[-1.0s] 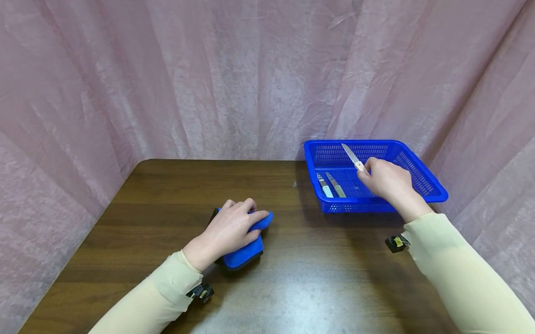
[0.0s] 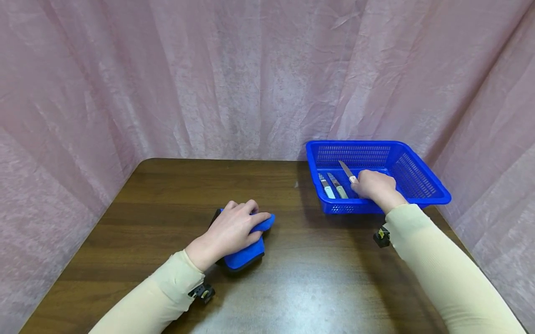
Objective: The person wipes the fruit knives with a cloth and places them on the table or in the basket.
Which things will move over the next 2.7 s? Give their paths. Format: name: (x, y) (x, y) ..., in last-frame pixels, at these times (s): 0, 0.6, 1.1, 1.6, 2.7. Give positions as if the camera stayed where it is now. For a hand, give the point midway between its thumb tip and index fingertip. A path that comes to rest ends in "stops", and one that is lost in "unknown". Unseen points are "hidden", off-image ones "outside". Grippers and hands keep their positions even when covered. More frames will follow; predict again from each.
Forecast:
fruit knife with pale pink handle: (351, 176) (353, 182) (352, 187) stops

